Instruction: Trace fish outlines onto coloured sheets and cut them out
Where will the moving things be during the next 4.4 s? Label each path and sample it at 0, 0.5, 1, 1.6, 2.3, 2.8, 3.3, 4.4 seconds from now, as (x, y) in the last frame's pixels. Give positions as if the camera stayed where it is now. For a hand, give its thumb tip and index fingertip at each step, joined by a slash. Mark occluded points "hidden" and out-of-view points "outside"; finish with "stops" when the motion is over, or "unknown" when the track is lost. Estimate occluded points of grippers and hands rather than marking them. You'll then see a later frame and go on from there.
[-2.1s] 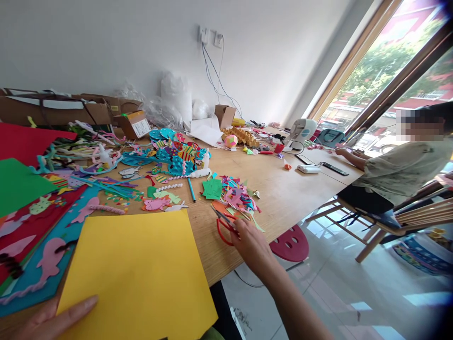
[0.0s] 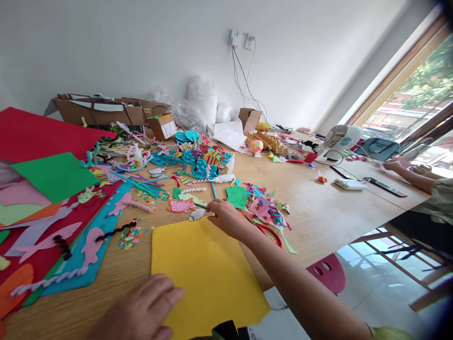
yellow sheet: hidden (204, 270) (204, 267) (204, 267) (204, 267) (204, 267) (204, 267) (199, 254)
clear pen with black ends: (204, 216) (200, 209) (200, 209) (200, 212) (196, 218) (196, 212) (209, 217) (246, 249)
white paper fish template: (198, 213) (198, 215) (198, 216) (196, 216) (193, 216) hidden hidden (235, 262)
right hand: (213, 215)/(208, 214) (204, 216)/(199, 211) (204, 217)/(199, 211) (203, 216)/(199, 213) (202, 216)/(199, 217) (202, 210)/(197, 209) (219, 214)/(207, 214) (244, 259)/(234, 260)

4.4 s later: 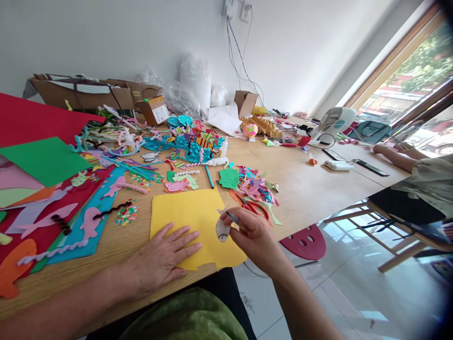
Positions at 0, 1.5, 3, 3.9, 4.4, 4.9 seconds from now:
yellow sheet: (193, 227) (185, 236) (189, 224) (184, 217) (182, 215) (183, 221)
clear pen with black ends: (233, 218) (209, 180) (210, 196) (220, 218) (219, 217) (230, 212)
white paper fish template: (223, 229) (211, 193) (214, 210) (221, 231) (219, 230) (226, 236)
left hand: (188, 273)/(201, 249) (178, 280)/(193, 251) (185, 263)/(195, 236) (190, 240)/(209, 236) (201, 241)/(216, 237) (166, 225)/(185, 222)
right hand: (232, 227)/(222, 227) (214, 192)/(205, 187) (216, 207)/(202, 200) (223, 228)/(219, 231) (220, 222)/(216, 224) (225, 221)/(215, 219)

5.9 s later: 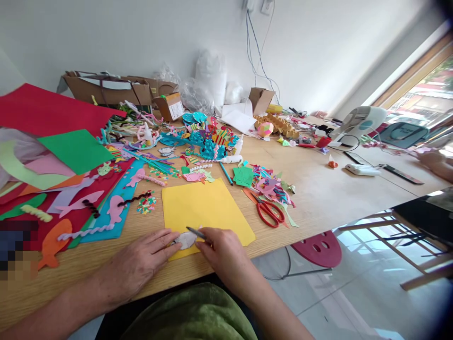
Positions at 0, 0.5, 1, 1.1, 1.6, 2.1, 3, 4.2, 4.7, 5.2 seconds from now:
clear pen with black ends: (200, 235) (191, 233) (191, 235) (191, 234) (192, 235) (193, 233) (194, 231) (215, 256) (204, 251) (201, 252)
white paper fish template: (185, 241) (182, 243) (183, 244) (183, 243) (185, 244) (186, 243) (187, 243) (186, 243) (177, 248) (176, 248)
left hand: (162, 255)/(183, 245) (155, 242)/(176, 242) (158, 243)/(179, 247) (158, 243)/(178, 247) (164, 247)/(183, 247) (164, 249)/(184, 250) (171, 247)/(187, 250) (184, 240)/(184, 252) (177, 243)/(184, 247) (174, 243)/(180, 248)
right hand: (199, 241)/(197, 241) (194, 238)/(188, 240) (195, 243)/(187, 240) (195, 243)/(188, 240) (196, 244)/(188, 241) (196, 246)/(187, 239) (197, 238)/(191, 234) (193, 254)/(194, 257) (181, 254)/(178, 255) (180, 255)/(176, 255)

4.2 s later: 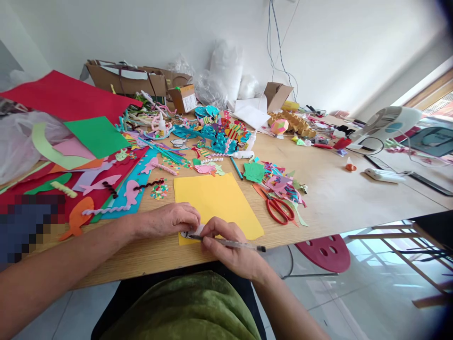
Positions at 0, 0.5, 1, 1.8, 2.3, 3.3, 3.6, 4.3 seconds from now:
clear pen with black ends: (225, 243) (213, 238) (210, 239) (210, 241) (209, 240) (210, 240) (210, 241) (213, 240)
white paper fish template: (195, 230) (187, 233) (186, 233) hidden hidden hidden hidden (187, 234)
left hand: (194, 226)/(194, 237) (187, 229)/(193, 233) (184, 228)/(190, 233) (185, 228)/(192, 233) (186, 228)/(192, 233) (186, 229)/(194, 232) (187, 229)/(192, 233) (190, 229)/(188, 240)
right hand: (204, 239)/(204, 241) (192, 238)/(189, 239) (190, 239)/(187, 239) (191, 238)/(188, 240) (191, 238)/(188, 239) (191, 238)/(188, 239) (191, 239)/(188, 240) (194, 241)/(192, 242)

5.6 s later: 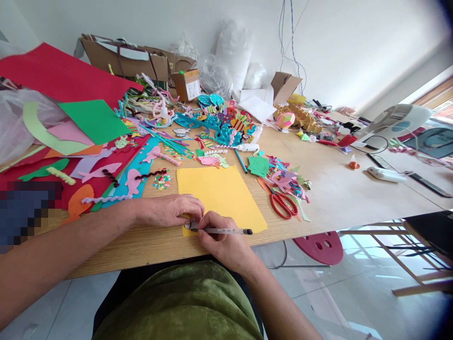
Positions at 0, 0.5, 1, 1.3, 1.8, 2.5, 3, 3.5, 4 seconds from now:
clear pen with black ends: (221, 230) (216, 232) (221, 232) (224, 231) (228, 229) (231, 229) (231, 226) (233, 225) (235, 222)
white paper fish template: (192, 225) (190, 225) (193, 225) (196, 224) (198, 224) stops
right hand: (201, 232)/(200, 234) (196, 231)/(194, 233) (201, 232)/(199, 235) (205, 234)/(202, 235) (209, 233)/(207, 234) (212, 234)/(209, 234) (213, 232)/(210, 233) (214, 231)/(213, 232) (216, 229)/(215, 229)

